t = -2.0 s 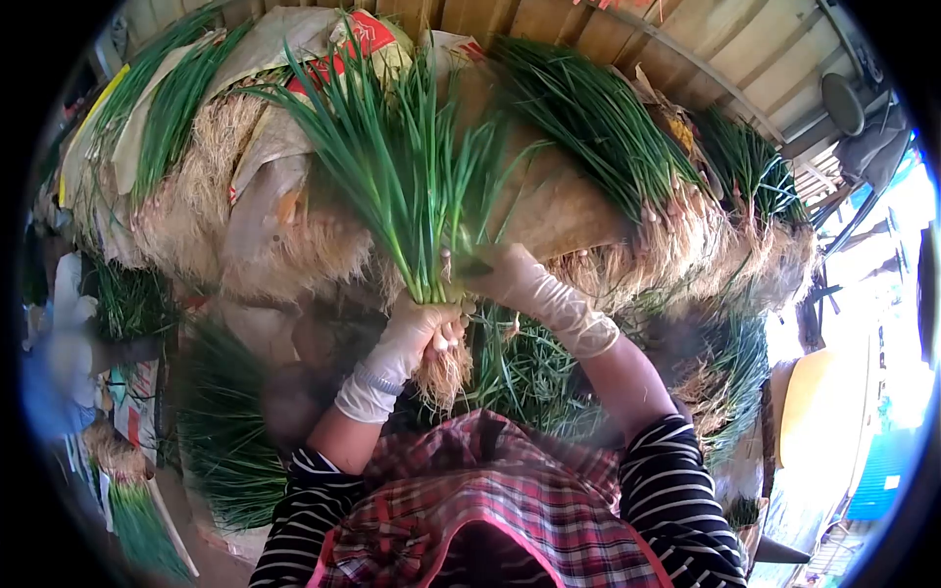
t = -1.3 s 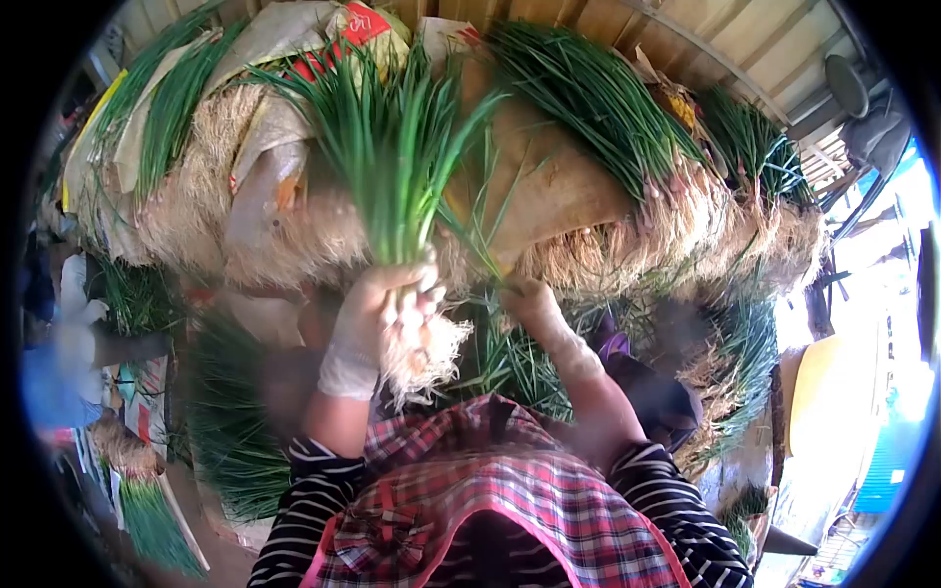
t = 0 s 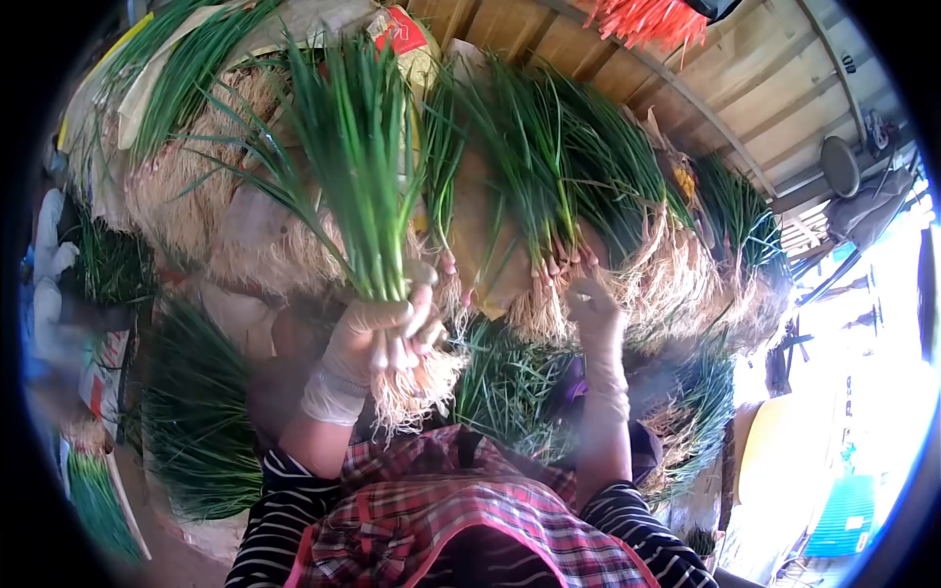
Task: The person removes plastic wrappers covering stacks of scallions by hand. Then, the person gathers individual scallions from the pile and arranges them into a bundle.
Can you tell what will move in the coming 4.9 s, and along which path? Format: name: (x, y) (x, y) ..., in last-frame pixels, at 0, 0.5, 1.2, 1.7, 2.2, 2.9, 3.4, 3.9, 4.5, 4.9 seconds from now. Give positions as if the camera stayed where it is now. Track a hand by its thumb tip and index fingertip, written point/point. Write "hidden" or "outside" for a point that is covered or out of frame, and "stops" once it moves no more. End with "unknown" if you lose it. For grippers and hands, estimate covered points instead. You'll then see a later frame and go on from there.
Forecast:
bundle of green scallions: (370, 228) (411, 228) (396, 224) (406, 228) (418, 224) (457, 230) (446, 229) (451, 228) (439, 225) (422, 192)
single scallion with pink bulb: hidden hidden hidden hidden hidden hidden hidden hidden (721, 170) (551, 165)
left hand: (405, 309)/(431, 270) (444, 315)/(448, 295) (436, 298)/(447, 282) (448, 297)/(454, 286) (462, 294)/(470, 280) (496, 296)/(506, 289) (500, 294)/(508, 287) (493, 293)/(504, 285) (489, 300)/(504, 285) (471, 266)/(481, 259)
right hand: (572, 289)/(575, 277) (488, 297)/(480, 277) (576, 244)/(580, 239) (600, 231)/(606, 232) (602, 209)/(596, 177) (546, 286)/(538, 249) (574, 258)/(575, 229) (607, 234)/(608, 220) (709, 215)/(712, 204) (571, 246)/(559, 237)

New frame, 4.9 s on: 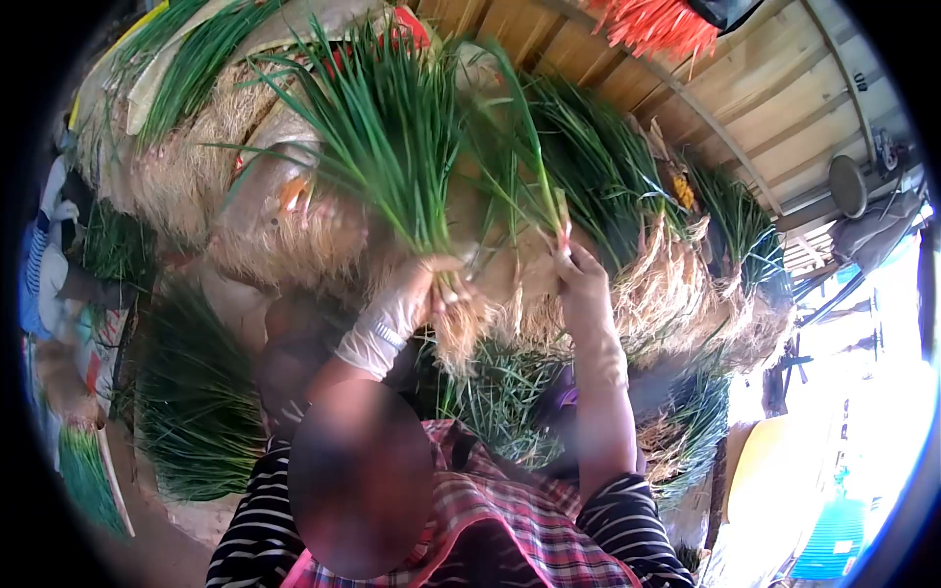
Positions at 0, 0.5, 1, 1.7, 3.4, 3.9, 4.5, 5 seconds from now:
bundle of green scallions: (412, 191) (419, 223) (395, 225) (370, 231) (437, 192) (407, 242) (391, 262) (397, 266)
single thick scallion: hidden hidden hidden hidden (620, 192) (459, 233) (447, 271) (438, 270)
left hand: (456, 267)/(468, 260) (457, 304)/(460, 303) (441, 312)/(442, 304) (412, 315)/(416, 299) (471, 275)/(470, 270) (438, 327)/(449, 318) (408, 359)/(421, 345) (412, 368)/(430, 365)
right hand: (557, 252)/(546, 243) (468, 265)/(466, 255) (469, 233)/(467, 225) (507, 283)/(511, 267) (684, 205)/(681, 206) (460, 301)/(463, 269) (433, 327)/(430, 293) (439, 339)/(431, 336)

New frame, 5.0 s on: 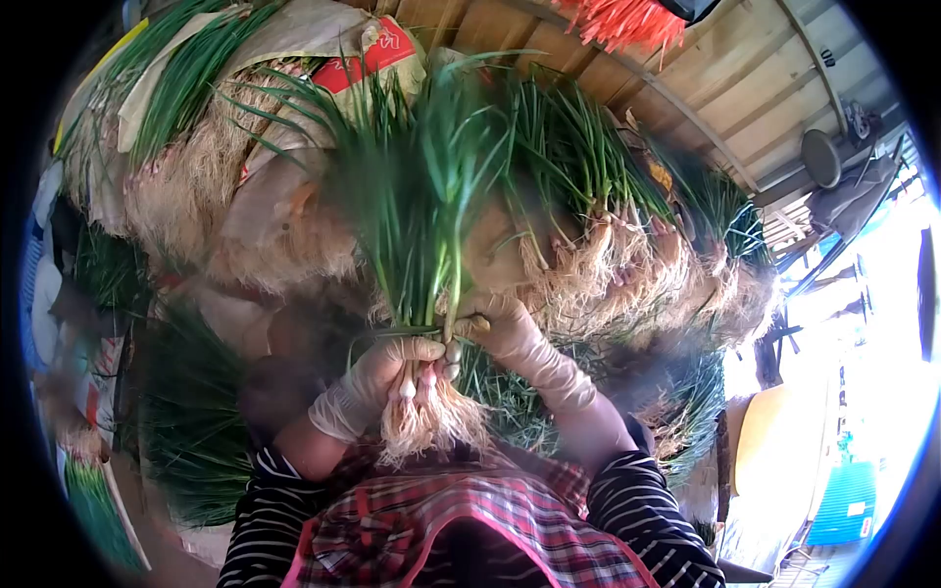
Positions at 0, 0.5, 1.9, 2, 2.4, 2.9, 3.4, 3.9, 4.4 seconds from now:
bundle of green scallions: (416, 257) (405, 237) (398, 219) (396, 218) (399, 220) (404, 221) (382, 213) (402, 223) (386, 224)
single thick scallion: (454, 257) (405, 237) hidden hidden hidden hidden hidden hidden hidden
single scallion: hidden hidden (539, 138) (477, 142) (453, 227) (456, 222) hidden hidden hidden
single scallion: hidden hidden hidden hidden hidden hidden (544, 149) (499, 168) (491, 171)
left hand: (439, 350)/(454, 348) (435, 323)/(456, 297) (442, 277)/(451, 275) (437, 278)/(445, 274) (429, 285)/(445, 265) (422, 291)/(442, 294) (410, 293)/(441, 257) (432, 286)/(445, 277) (423, 291)/(438, 276)
right hand: (457, 324)/(450, 321) (548, 253)/(552, 230) (564, 183)/(577, 162) (526, 175)/(527, 148) (458, 239)/(467, 215) (440, 257)/(435, 215) (558, 196)/(570, 173) (500, 233)/(504, 223) (534, 178)/(529, 183)

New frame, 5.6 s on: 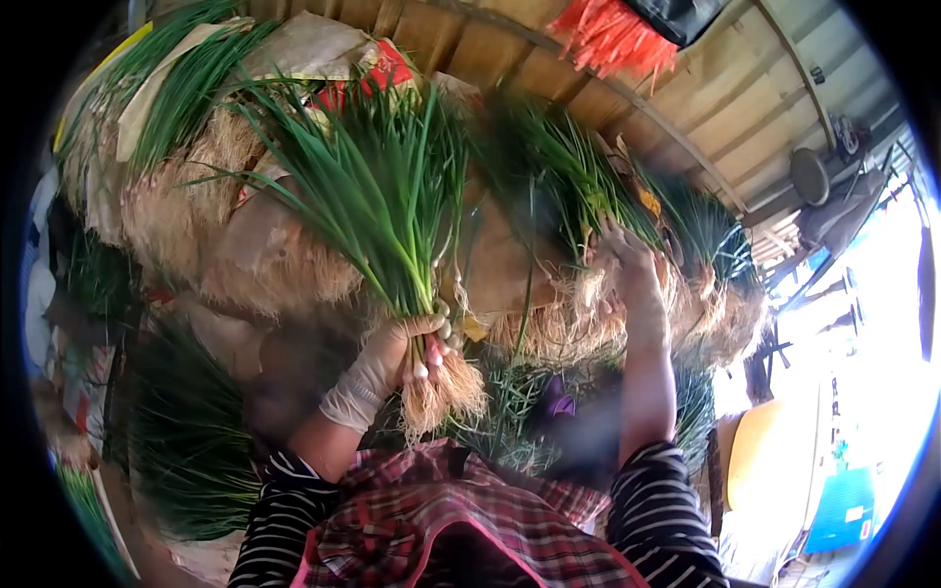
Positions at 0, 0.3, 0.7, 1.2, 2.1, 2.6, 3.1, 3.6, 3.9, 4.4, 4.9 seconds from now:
bundle of green scallions: (397, 250) (413, 258) (411, 260) (410, 262) (421, 254) (423, 264) (437, 277) (373, 252) (367, 247) (398, 260) (395, 252)
single scallion: (585, 198) (467, 254) (459, 261) hidden hidden hidden hidden hidden hidden hidden hidden
left hand: (439, 317)/(451, 311) (452, 323)/(462, 340) (437, 332)/(454, 330) (446, 337)/(453, 342) (433, 333)/(451, 329) (460, 327)/(477, 327) (482, 351)/(494, 326) (426, 306)/(435, 288) (423, 302)/(432, 288) (453, 324)/(451, 305) (447, 311)/(449, 315)
right hand: (609, 238)/(606, 223) (477, 356)/(476, 335) (458, 311)/(458, 286) (467, 265)/(468, 261) (467, 282)/(474, 232) (555, 327)/(558, 304) (481, 398)/(475, 373) (527, 264)/(540, 241) (612, 217)/(618, 206) (582, 255)/(575, 249) (544, 246)/(552, 230)

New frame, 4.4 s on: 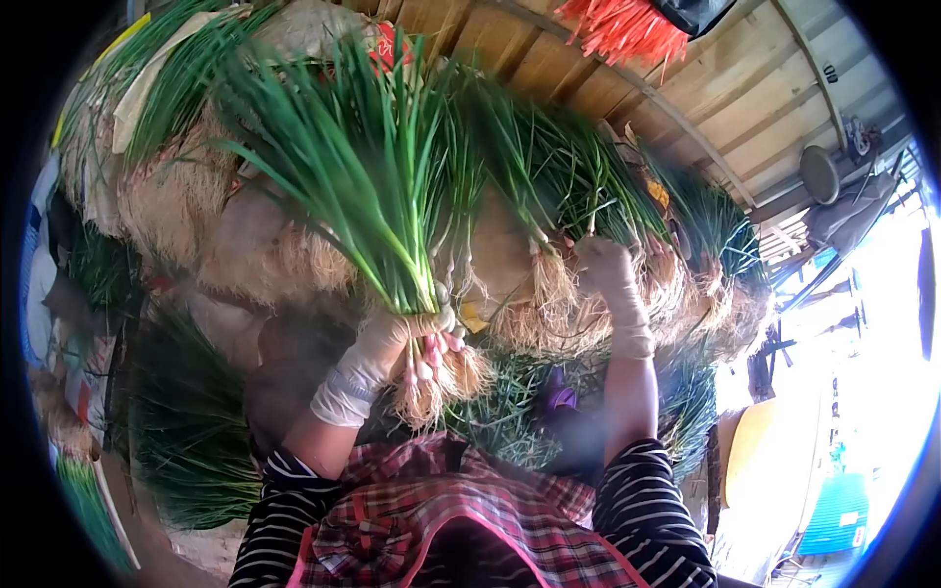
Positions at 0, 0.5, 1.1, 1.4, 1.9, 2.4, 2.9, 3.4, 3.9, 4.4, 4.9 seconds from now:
bundle of green scallions: (390, 250) (387, 242) (387, 243) (415, 264) (406, 263) (401, 269) (405, 272) (395, 280) (379, 275) (389, 271) (330, 262)
left hand: (446, 318)/(445, 297) (441, 304)/(444, 307) (436, 318)/(449, 312) (450, 343)/(469, 340) (439, 337)/(458, 328) (412, 338)/(441, 335) (408, 340)/(438, 331) (398, 356)/(414, 357) (378, 349)/(406, 350) (407, 351)/(431, 333) (376, 348)/(392, 301)
right hand: (586, 246)/(579, 240) (547, 236)/(555, 219) (573, 222)/(564, 223) (489, 366)/(483, 353) (465, 314)/(485, 245) (564, 236)/(556, 219) (498, 316)/(492, 312) (473, 325)/(470, 303) (420, 323)/(407, 316) (452, 282)/(443, 274) (483, 398)/(482, 397)

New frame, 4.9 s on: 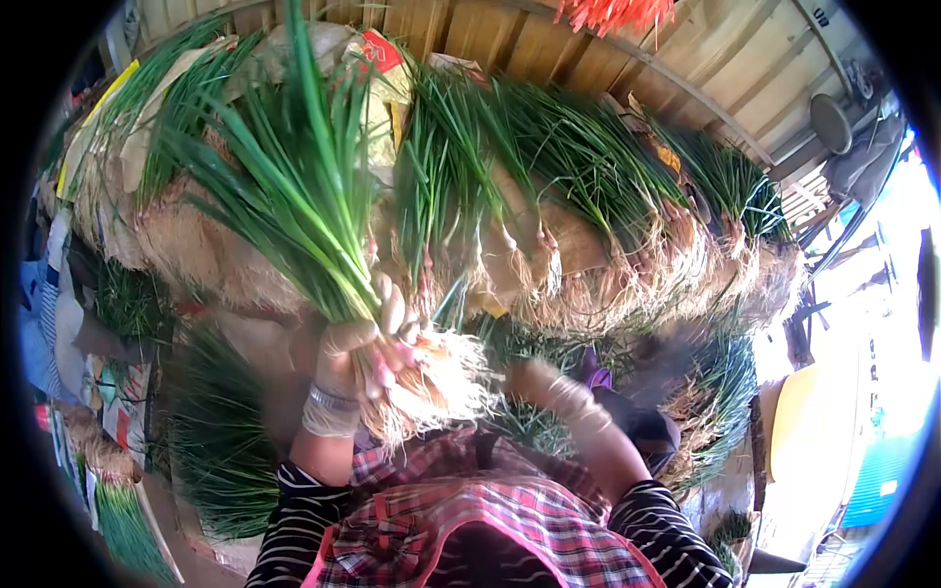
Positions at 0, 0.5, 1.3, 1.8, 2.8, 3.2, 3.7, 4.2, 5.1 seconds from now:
bundle of green scallions: (326, 257) (364, 247) (353, 262) (377, 258) (400, 249) (406, 256) (417, 260) (415, 271) (384, 279)
single thin scallion: hidden hidden hidden hidden hidden (577, 206) (520, 252) (511, 281) (540, 221)
left hand: (377, 335)/(391, 289) (416, 315)/(435, 303) (386, 334)/(420, 311) (417, 327)/(436, 299) (434, 313)/(462, 318) (432, 322)/(470, 292) (437, 316)/(472, 297) (440, 329)/(469, 324) (403, 341)/(444, 320)
right hand: (508, 383)/(508, 382) (504, 273)/(502, 259) (498, 231)/(502, 210) (584, 211)/(591, 202) (472, 263)/(478, 248) (584, 293)/(582, 279) (554, 270)/(555, 266) (513, 329)/(514, 291) (539, 296)/(537, 280)

